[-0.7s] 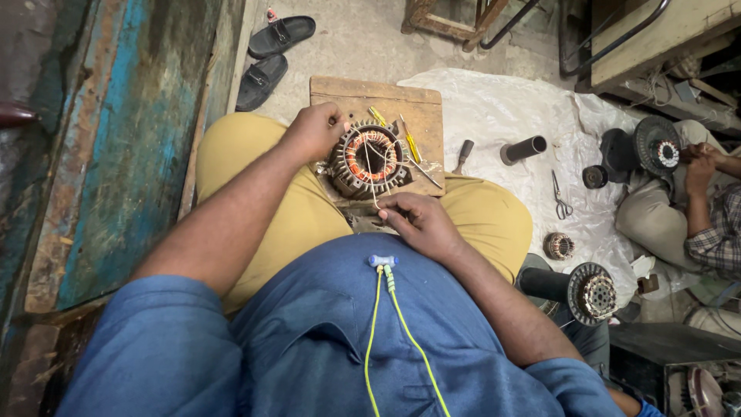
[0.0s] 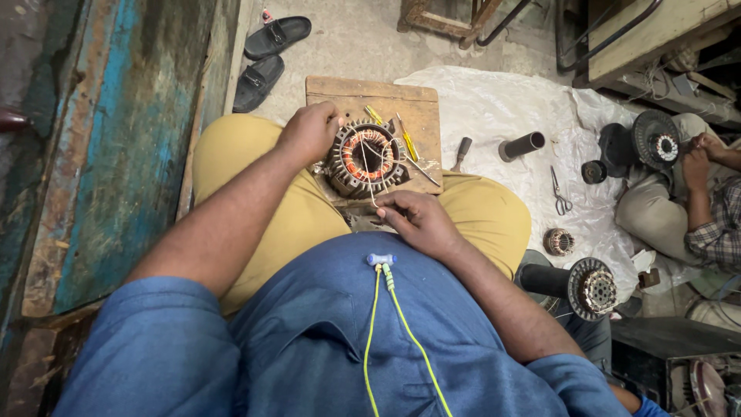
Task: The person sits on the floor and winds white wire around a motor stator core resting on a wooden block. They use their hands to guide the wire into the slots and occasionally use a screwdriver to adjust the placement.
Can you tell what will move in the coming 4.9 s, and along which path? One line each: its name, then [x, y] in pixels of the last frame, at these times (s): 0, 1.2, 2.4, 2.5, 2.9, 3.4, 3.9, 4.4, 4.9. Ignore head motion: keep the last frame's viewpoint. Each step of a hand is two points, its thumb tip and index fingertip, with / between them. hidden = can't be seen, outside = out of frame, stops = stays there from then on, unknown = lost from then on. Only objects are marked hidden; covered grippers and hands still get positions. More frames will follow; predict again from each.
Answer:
white binding string: [367, 168] [345, 129] [372, 170] [371, 171] [370, 173] [369, 177] [375, 174] [362, 169] [364, 177]
left hand: [341, 119]/[334, 117] [259, 53]/[257, 54] [361, 143]/[357, 136] [356, 142]/[356, 134] [358, 143]/[354, 137] [358, 141]/[350, 135] [356, 142]/[349, 137] [349, 144]/[351, 141] [345, 142]/[354, 146]
right hand: [381, 212]/[378, 204] [390, 202]/[383, 199] [384, 212]/[381, 210] [385, 209]/[383, 208] [385, 213]/[385, 212] [389, 220]/[387, 219] [434, 152]/[442, 146] [368, 150]/[373, 135] [360, 154]/[375, 142]

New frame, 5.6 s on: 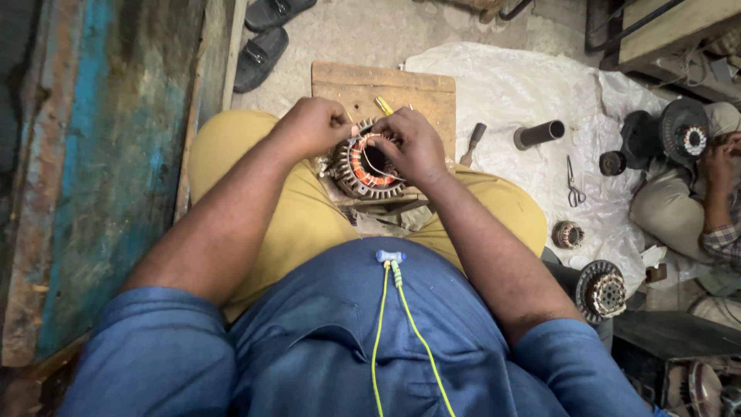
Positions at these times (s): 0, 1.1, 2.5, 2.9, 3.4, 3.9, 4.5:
white binding string: [367, 159] [381, 161] [350, 109] [331, 103] [364, 130] stops
left hand: [353, 134]/[341, 132] [360, 118]/[358, 112] [329, 84]/[322, 90] [296, 47]/[278, 34] [359, 128]/[352, 124] [364, 126]/[349, 123] [364, 122]/[350, 124]
right hand: [371, 145]/[380, 133] [380, 152]/[383, 144] [373, 145]/[380, 138] [373, 144]/[380, 135] [426, 127]/[427, 117] [427, 155]/[428, 142] [428, 164]/[428, 159]

